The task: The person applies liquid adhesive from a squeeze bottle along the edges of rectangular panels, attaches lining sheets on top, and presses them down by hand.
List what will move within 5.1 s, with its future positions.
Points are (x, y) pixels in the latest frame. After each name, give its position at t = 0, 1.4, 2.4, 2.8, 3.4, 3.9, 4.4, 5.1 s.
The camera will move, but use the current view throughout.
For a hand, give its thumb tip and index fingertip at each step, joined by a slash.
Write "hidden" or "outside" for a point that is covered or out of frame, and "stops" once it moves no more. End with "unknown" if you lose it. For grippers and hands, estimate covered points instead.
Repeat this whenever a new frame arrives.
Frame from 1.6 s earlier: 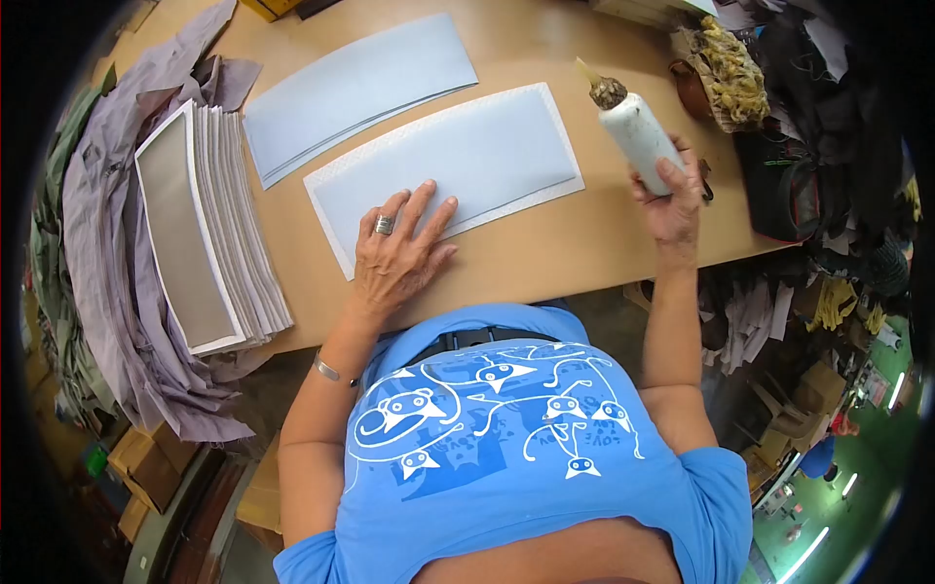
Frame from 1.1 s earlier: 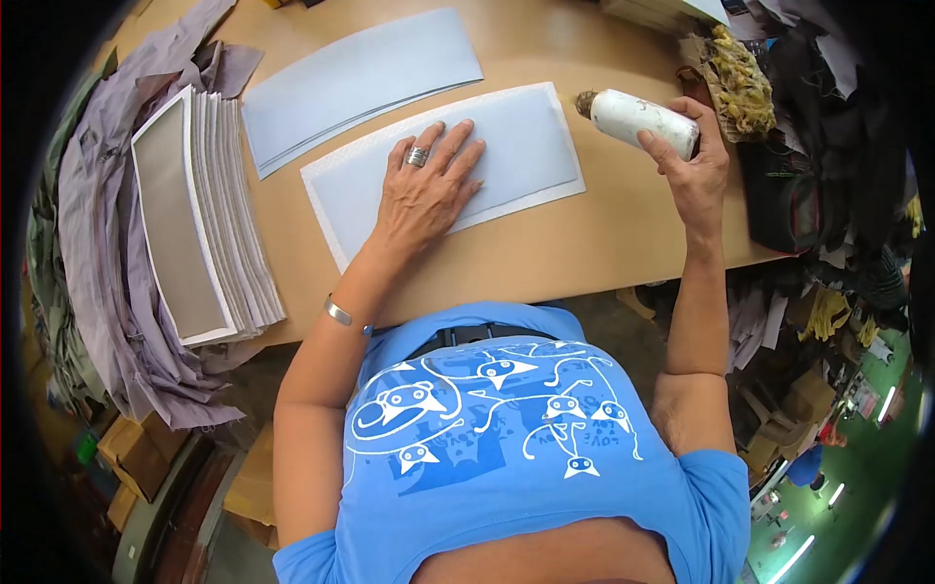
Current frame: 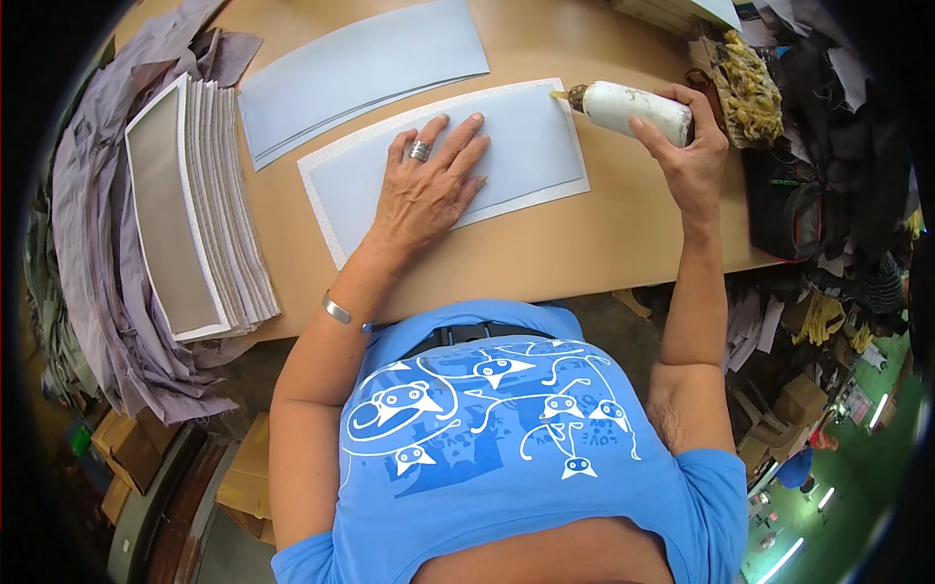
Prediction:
white glue squeeze bottle: (633, 112) (632, 132) (639, 192) (640, 221) (612, 242) (519, 267) (410, 295) (607, 228)
left hand: (476, 179)/(481, 139) (475, 178)/(483, 138) (477, 172)/(491, 143) (475, 171)/(493, 141) (444, 150)/(491, 140) (452, 160)/(495, 141) (450, 155)/(490, 139) (443, 145)/(493, 140)
right hand: (633, 117)/(657, 93) (637, 148)/(656, 120) (641, 204)/(666, 185) (642, 232)/(671, 213) (613, 255)/(645, 238) (522, 283)/(549, 258) (426, 309)/(421, 285) (617, 240)/(639, 224)

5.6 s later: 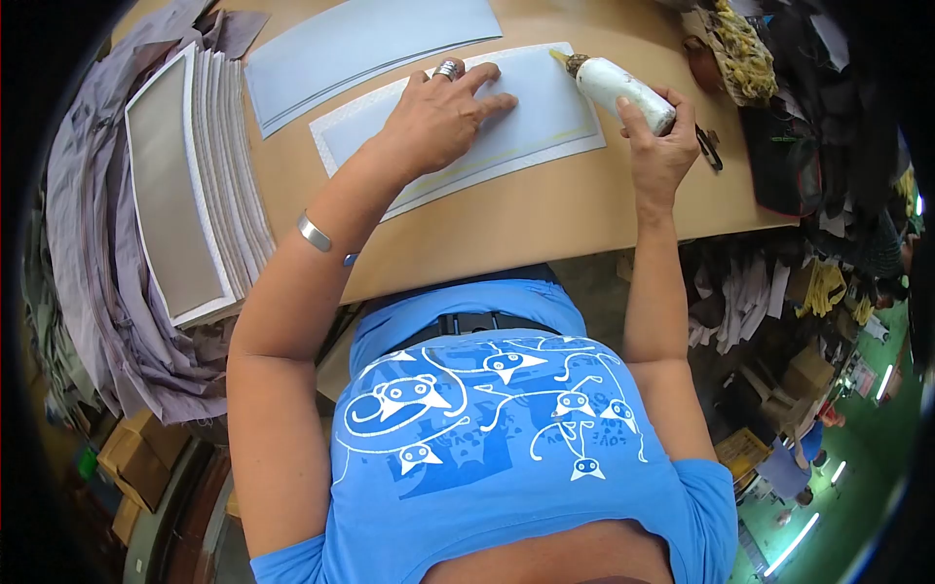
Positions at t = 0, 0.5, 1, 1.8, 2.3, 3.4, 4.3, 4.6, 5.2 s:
white glue squeeze bottle: (619, 92) (584, 95) (595, 92) (506, 105) (526, 100) (353, 159) (388, 227) (407, 223) (453, 185)
left hand: (468, 113)/(506, 99) (466, 119)/(512, 95) (464, 123)/(477, 111) (339, 162)/(355, 143) (340, 161)/(327, 130) (309, 156)/(305, 123) (309, 161)/(309, 130) (314, 158)/(313, 129) (347, 164)/(322, 126)
right hand: (621, 100)/(646, 92) (589, 104)/(622, 86) (600, 102)/(628, 90) (517, 121)/(543, 89) (540, 116)/(568, 88) (391, 167)/(390, 128) (438, 237)/(429, 194) (451, 236)/(448, 188) (487, 200)/(496, 160)

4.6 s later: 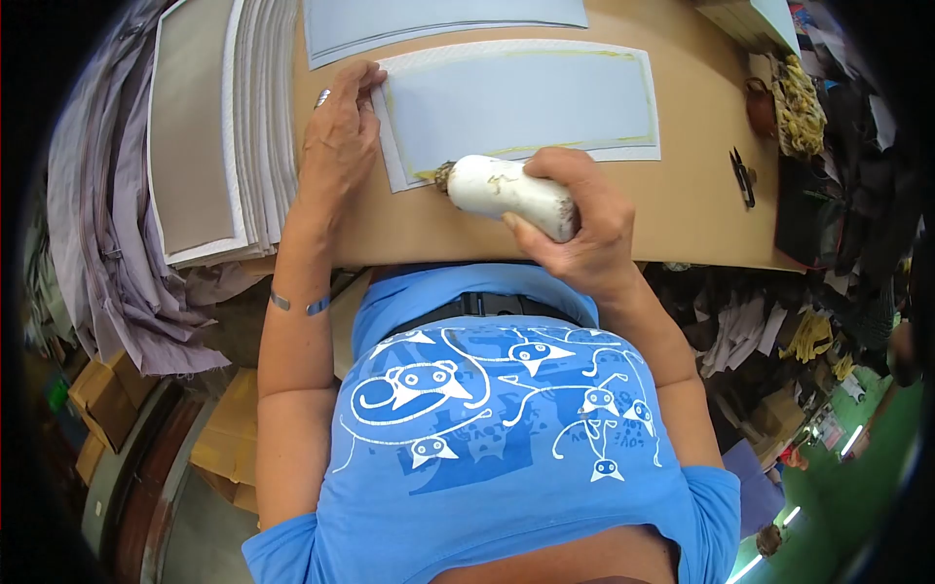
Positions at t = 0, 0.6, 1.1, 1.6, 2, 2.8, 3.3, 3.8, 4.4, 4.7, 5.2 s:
white glue squeeze bottle: (507, 194) (549, 168) (634, 162) (728, 168) (739, 165) (743, 155) stops
lining sheet, pale blue on one side and grey on the other: (516, 105) (516, 105) (516, 105) (535, 98) (528, 97) (536, 92) (535, 86) (554, 106) (526, 111) (517, 110) (517, 110)
left hand: (368, 101)/(375, 69) (402, 114)/(386, 68) (408, 120)/(397, 68) (388, 100)/(379, 60) (397, 150)/(388, 119) (413, 125)/(407, 109) (404, 116)/(395, 99) (357, 123)/(350, 105) (388, 78)/(366, 65) (390, 76)/(369, 64) (383, 82)/(366, 68)
right hand: (515, 216)/(531, 167) (558, 187)/(585, 151) (641, 175)/(671, 155) (724, 184)/(749, 183) (725, 183)/(745, 176) (657, 153)/(675, 136) (656, 148)/(670, 135) (722, 147)/(735, 139) (668, 80)/(668, 56) (647, 72)/(649, 53) (644, 71)/(647, 52)

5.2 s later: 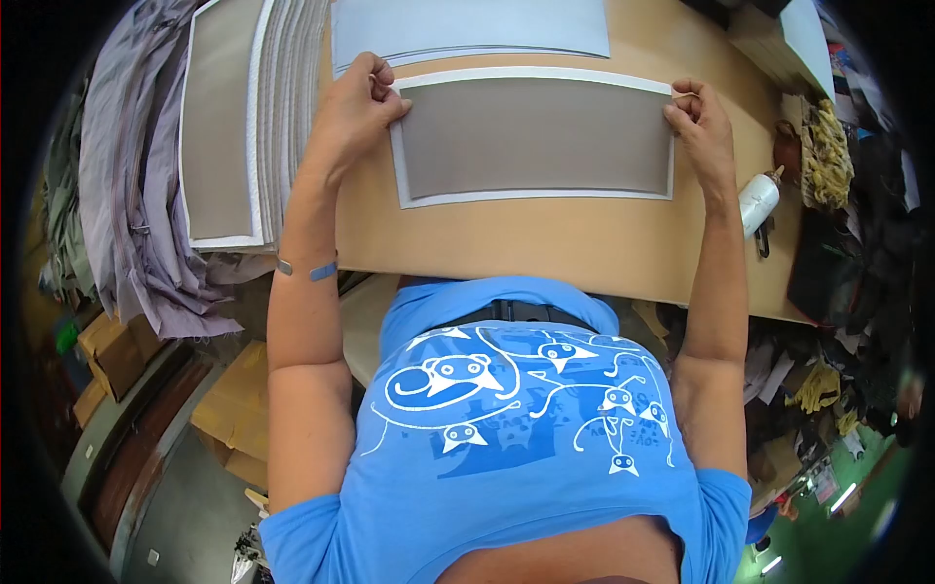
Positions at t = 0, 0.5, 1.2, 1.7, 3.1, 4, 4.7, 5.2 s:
left hand: (402, 101)/(387, 86) (401, 101)/(386, 87) (397, 95)/(379, 81) (402, 97)/(382, 83) (402, 95)/(385, 83) (525, 165)/(534, 112) (527, 167)/(524, 99) (488, 163)/(481, 91)
right hand: (666, 107)/(672, 86) (664, 105)/(675, 84) (661, 102)/(679, 83) (663, 102)/(678, 84) (664, 104)/(675, 77) (643, 104)/(651, 77) (568, 140)/(596, 79) (586, 135)/(618, 79)

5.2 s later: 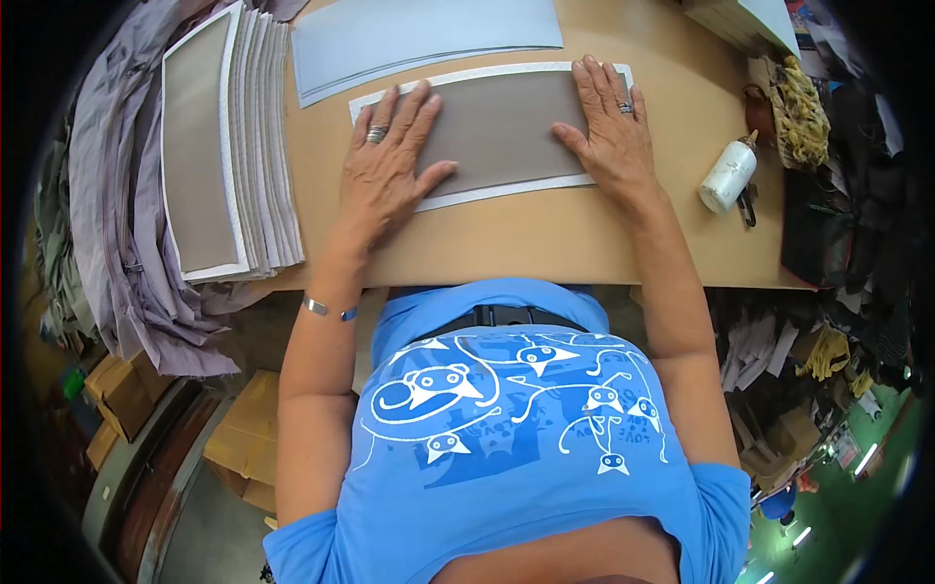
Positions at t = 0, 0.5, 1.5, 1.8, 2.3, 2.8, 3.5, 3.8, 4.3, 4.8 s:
lining sheet, pale blue on one side and grey on the other: (497, 130) (497, 130) (497, 130) (497, 130) (505, 152) (216, 121) (194, 136) stops
white textured rectangular panel: (497, 130) (497, 130) (497, 130) (497, 130) (505, 153) (222, 121) (195, 136) stops
white textured rectangular panel: hidden hidden outside outside outside outside outside outside hidden (530, 125)
left hand: (455, 167)/(439, 98) (461, 186)/(433, 96) (458, 188)/(425, 94) (460, 186)/(430, 96) (451, 153)/(460, 82) (164, 199)/(146, 140) (218, 144)/(184, 110) (224, 144)/(188, 110) (246, 136)/(224, 82) (432, 154)/(405, 82)
right hand: (549, 127)/(574, 67) (537, 130)/(566, 64) (507, 148)/(532, 78) (584, 121)/(620, 67) (593, 131)/(625, 70) (613, 135)/(648, 70) (719, 41)/(752, 9) (753, 12)/(752, 2) unknown

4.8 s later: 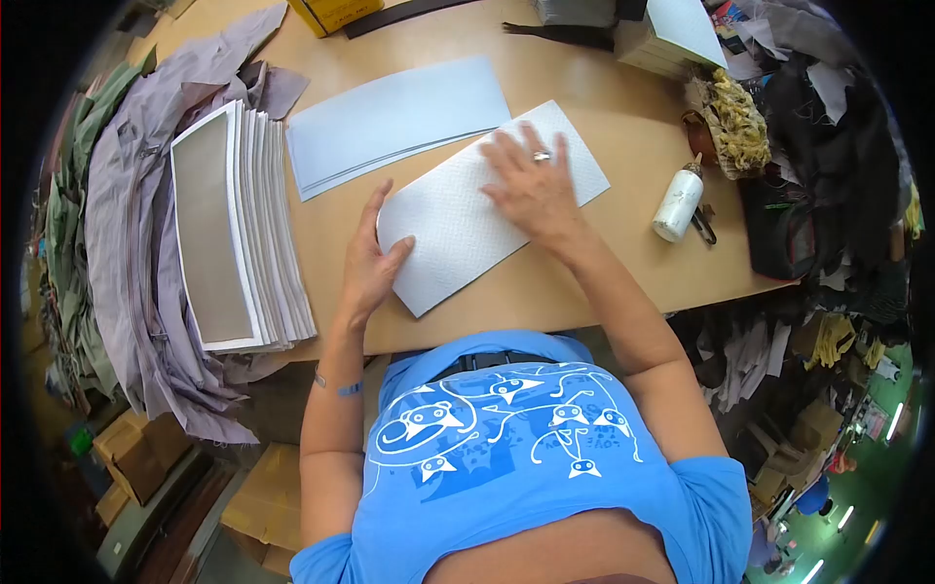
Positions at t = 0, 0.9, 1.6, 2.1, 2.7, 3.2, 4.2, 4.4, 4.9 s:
white glue squeeze bottle: (678, 203) (679, 200) (689, 204) (669, 205) (664, 191) (684, 180) (632, 167) stops
lining sheet, pale blue on one side and grey on the other: (397, 118) (403, 116) (392, 104) (402, 64) (468, 206) (477, 208) stops
left hand: (415, 238)/(386, 178) (403, 161)/(401, 131) (381, 135)/(389, 125) (402, 139)/(389, 77) (478, 249)/(509, 223) (505, 246)/(512, 207) (502, 220)/(503, 191) (512, 208)/(510, 186) (503, 208)/(525, 175)
right hand: (485, 189)/(489, 145) (651, 212)/(694, 188) (681, 221)/(708, 202) (689, 232)/(679, 187) (689, 213)/(671, 177) (701, 196)/(709, 173) (633, 175)/(648, 153) stops

